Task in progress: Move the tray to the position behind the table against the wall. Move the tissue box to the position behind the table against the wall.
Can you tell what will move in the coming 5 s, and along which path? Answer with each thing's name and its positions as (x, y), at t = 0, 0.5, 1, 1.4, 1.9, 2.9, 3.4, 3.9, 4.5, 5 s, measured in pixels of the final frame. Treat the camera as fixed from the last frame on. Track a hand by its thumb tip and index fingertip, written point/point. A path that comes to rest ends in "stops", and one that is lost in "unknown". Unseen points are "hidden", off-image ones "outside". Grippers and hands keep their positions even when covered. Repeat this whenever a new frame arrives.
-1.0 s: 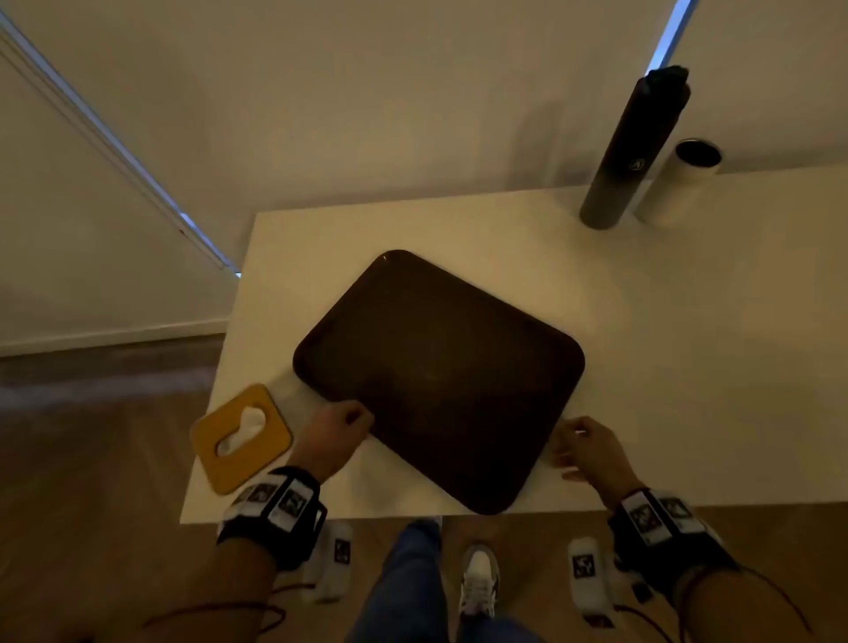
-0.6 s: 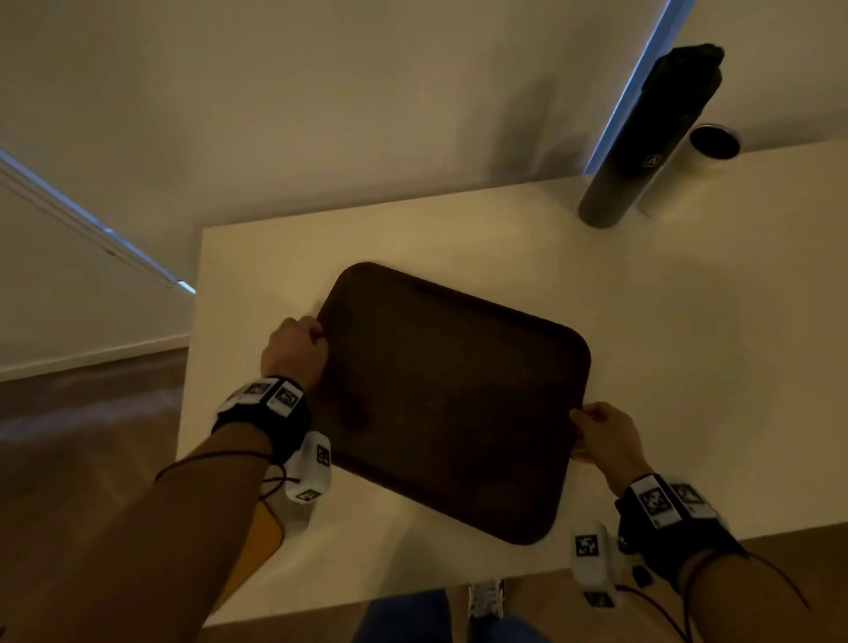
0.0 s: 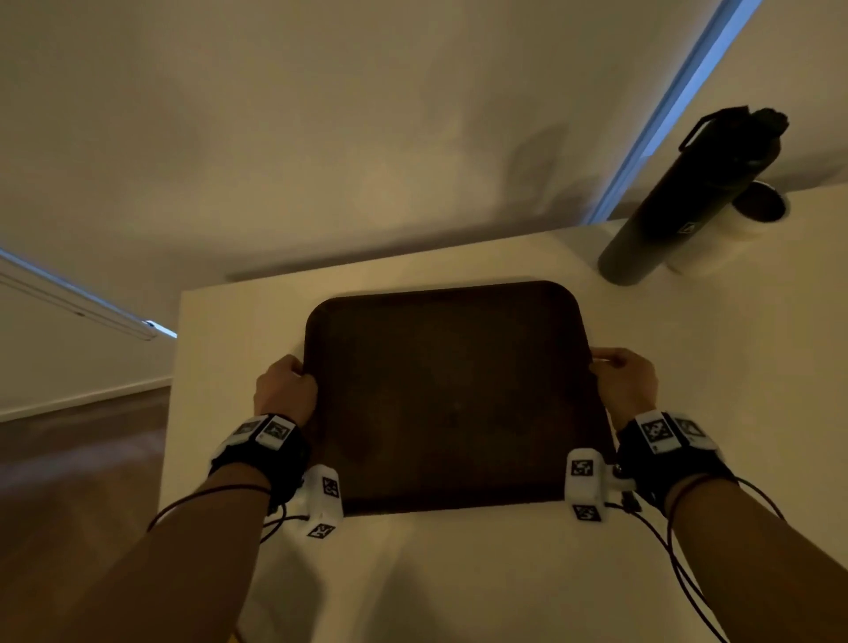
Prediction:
dark brown tray: (453, 395) (450, 341) (454, 333) (452, 334) (463, 325) stops
yellow-topped tissue box: outside outside outside outside outside outside (177, 423) (194, 327) (198, 306) (191, 307)
left hand: (306, 380)/(308, 376) (315, 339)/(316, 336) (319, 326)/(318, 322) (319, 327)/(318, 323) (295, 371)/(295, 375) (139, 631)/(159, 627) (115, 408)/(139, 413) (142, 313)/(160, 320) (142, 304)/(159, 311) (174, 344)/(167, 331)
right hand: (594, 365)/(587, 353) (586, 299)/(576, 286) (589, 295)/(581, 281) (587, 295)/(579, 283) (541, 345)/(542, 329) outside/(264, 617) (219, 405)/(224, 393) (234, 309)/(236, 310) (237, 284)/(246, 285) (240, 285)/(234, 273)

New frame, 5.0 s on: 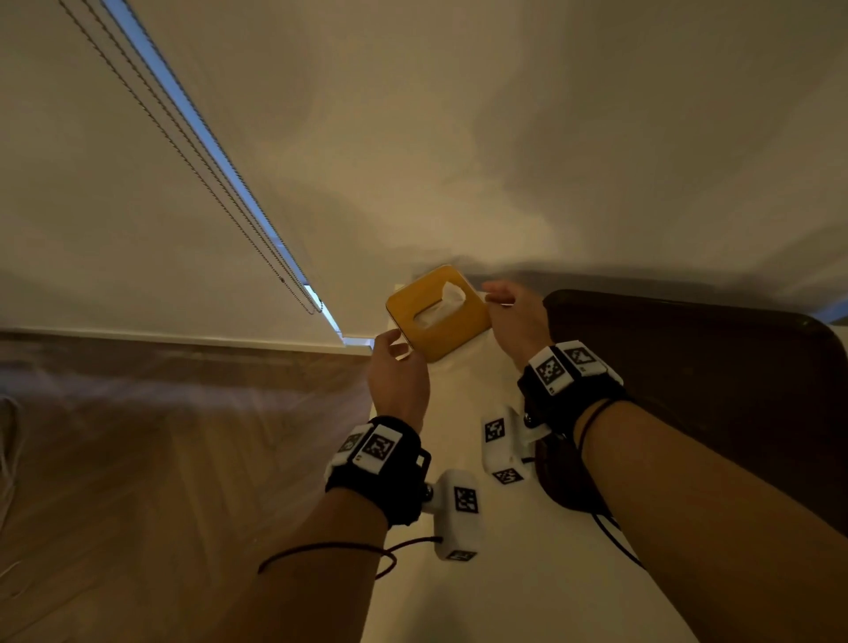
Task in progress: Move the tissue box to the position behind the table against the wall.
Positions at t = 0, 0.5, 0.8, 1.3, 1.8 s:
left hand: (419, 348)/(406, 330) (396, 334)/(398, 303) (390, 324)/(397, 297) stops
right hand: (491, 303)/(481, 288) (474, 312)/(466, 287) (470, 309)/(471, 290) stops

